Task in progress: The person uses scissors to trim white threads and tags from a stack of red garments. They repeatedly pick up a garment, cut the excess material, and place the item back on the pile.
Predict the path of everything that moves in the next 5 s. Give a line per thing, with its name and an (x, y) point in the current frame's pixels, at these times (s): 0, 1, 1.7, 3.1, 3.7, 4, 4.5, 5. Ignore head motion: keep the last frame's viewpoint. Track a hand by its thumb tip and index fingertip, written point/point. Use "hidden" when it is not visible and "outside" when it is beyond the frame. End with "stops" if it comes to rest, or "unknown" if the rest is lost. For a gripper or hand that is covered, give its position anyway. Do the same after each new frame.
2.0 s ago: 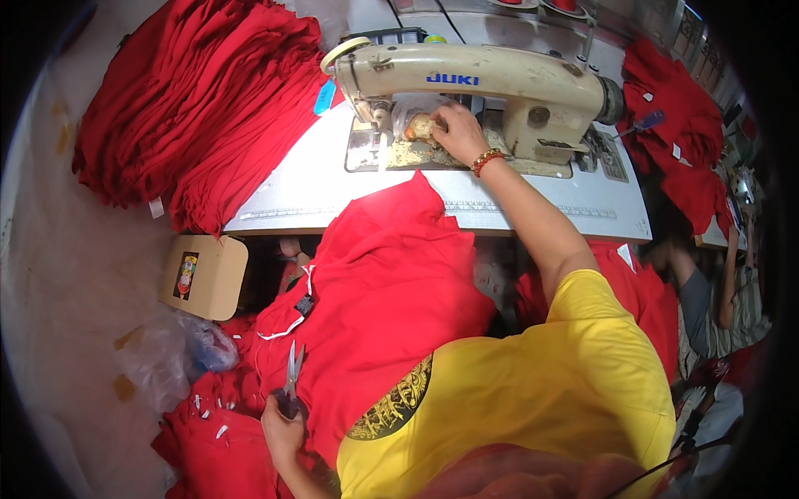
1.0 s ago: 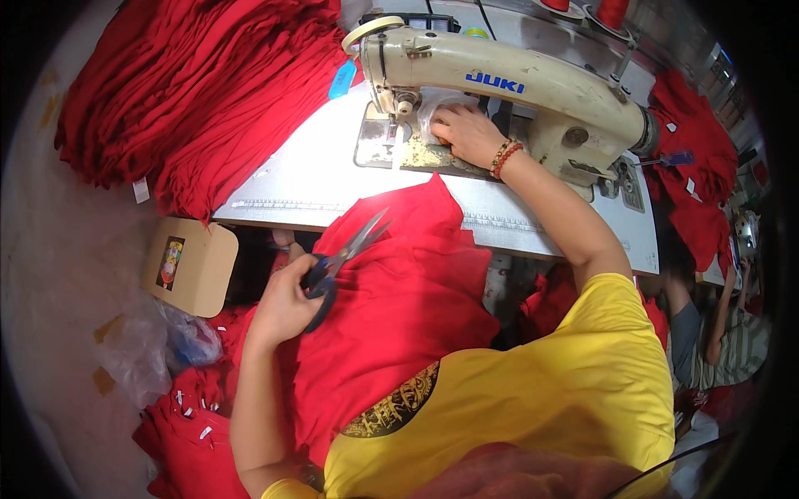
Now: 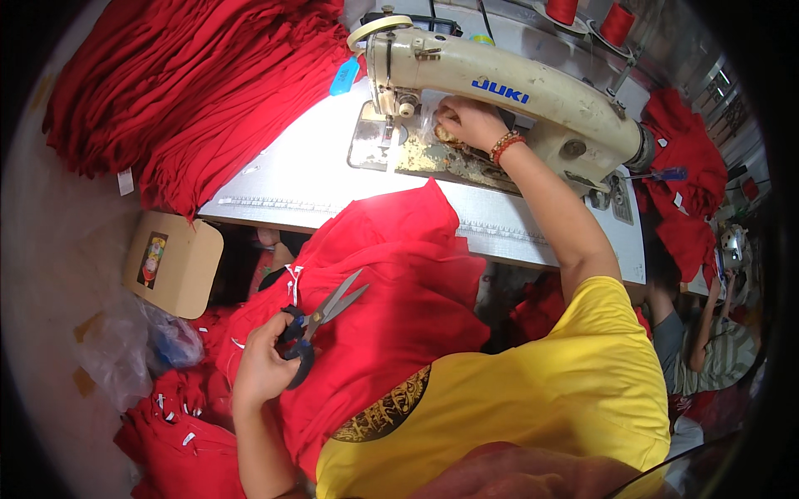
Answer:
black-handled scissors: (312, 322) outside (177, 471) (179, 372) (212, 388) (210, 395) (222, 372) (237, 402)
red shirt with white neck tape: (181, 455) (181, 455) (181, 455) (300, 406) (307, 407) (307, 408) (315, 410) (323, 415)
left hand: (311, 352)/(297, 336) (184, 498)/(171, 497) (194, 468)/(183, 470) (224, 373)/(204, 367) (252, 388)/(231, 385) (249, 390)/(225, 391) (261, 373)/(241, 370) (289, 396)/(259, 393)
right hand: (442, 120)/(443, 111) (296, 485)/(285, 498) (196, 433)/(182, 436) (280, 357)/(268, 348) (273, 345)/(273, 339) (275, 351)/(273, 347) (281, 361)/(278, 357) (300, 360)/(297, 354)

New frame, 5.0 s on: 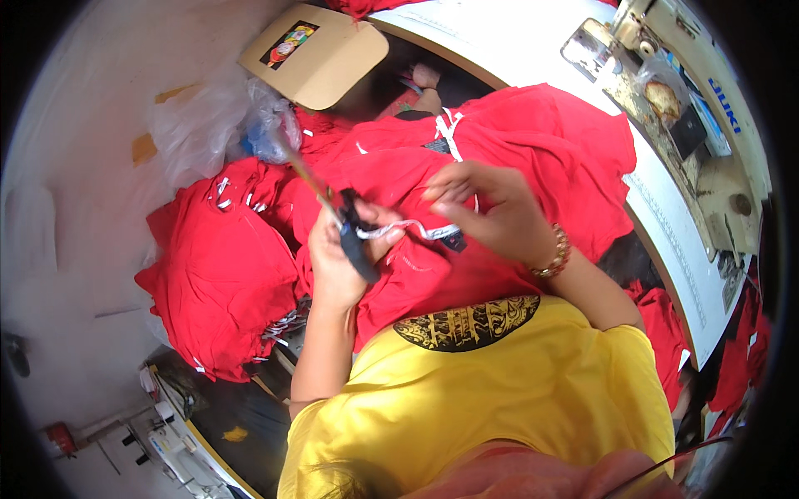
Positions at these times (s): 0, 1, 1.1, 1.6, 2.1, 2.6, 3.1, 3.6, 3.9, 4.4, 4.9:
black-handled scissors: (335, 212) (321, 223) (324, 222) (294, 235) (299, 250) (304, 261) (329, 180) (362, 160) (303, 231) (344, 241) (339, 241)
red shirt with white neck tape: (409, 274) (407, 276) (408, 276) (401, 284) (404, 282) (407, 282) (414, 266) (420, 263) (402, 252) (399, 255) (400, 260)
left hand: (400, 233)/(368, 214) (398, 248)/(362, 225) (397, 241)/(361, 221) (375, 229)/(334, 221) (379, 225)/(334, 220) (383, 233)/(340, 225) (395, 202)/(359, 187) (391, 200)/(366, 181) (316, 265)/(314, 230) (336, 285)/(320, 277) (323, 283)/(315, 266)
right hand: (443, 199)/(444, 191) (408, 178)/(408, 172) (407, 183)/(406, 171) (398, 226)/(384, 210) (403, 233)/(386, 216) (412, 230)/(391, 214) (409, 209)/(401, 177) (401, 183)/(398, 179) (411, 155)/(404, 155) (396, 178)/(388, 177) (389, 181)/(388, 183)

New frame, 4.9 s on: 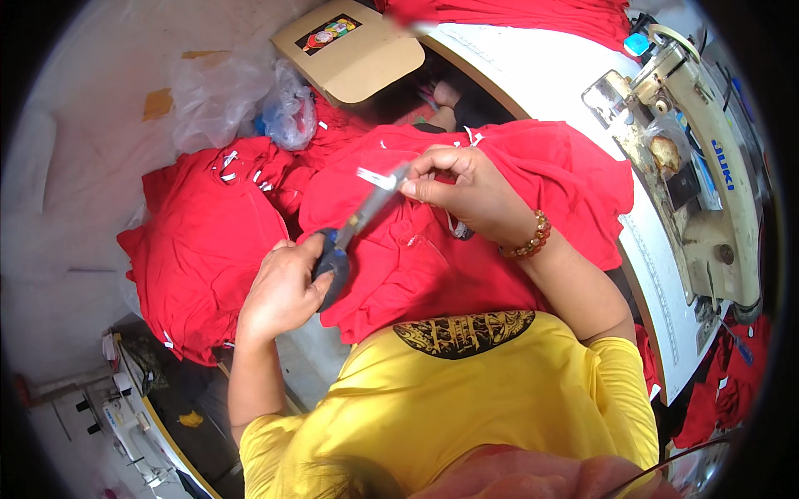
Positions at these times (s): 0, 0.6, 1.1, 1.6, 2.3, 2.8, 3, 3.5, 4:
black-handled scissors: (348, 231) (223, 254) hidden hidden (275, 199) (193, 212) (195, 206) stops
red shirt with white neck tape: (393, 264) (345, 257) (178, 74) (354, 271) (437, 211) (430, 205) (430, 203) (445, 168) (460, 155)
stack of red shirts: (543, 200) (543, 200) (543, 200) (485, 210) (449, 216) (441, 209) (439, 208) (448, 181) (464, 181)
left hand: (322, 272)/(317, 254) (298, 292)/(273, 250) unknown
right hand: (412, 181)/(409, 183) (393, 219)/(373, 175) unknown

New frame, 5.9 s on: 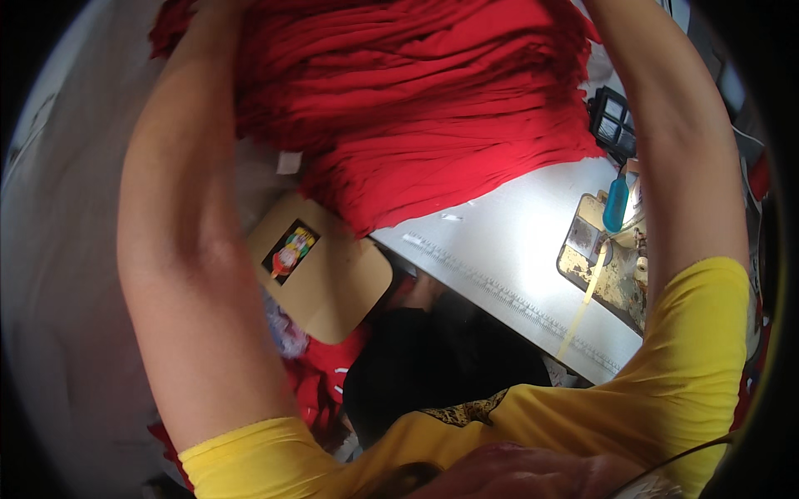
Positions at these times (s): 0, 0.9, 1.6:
left hand: outside (237, 474)/(225, 462) (193, 313)/(187, 245)

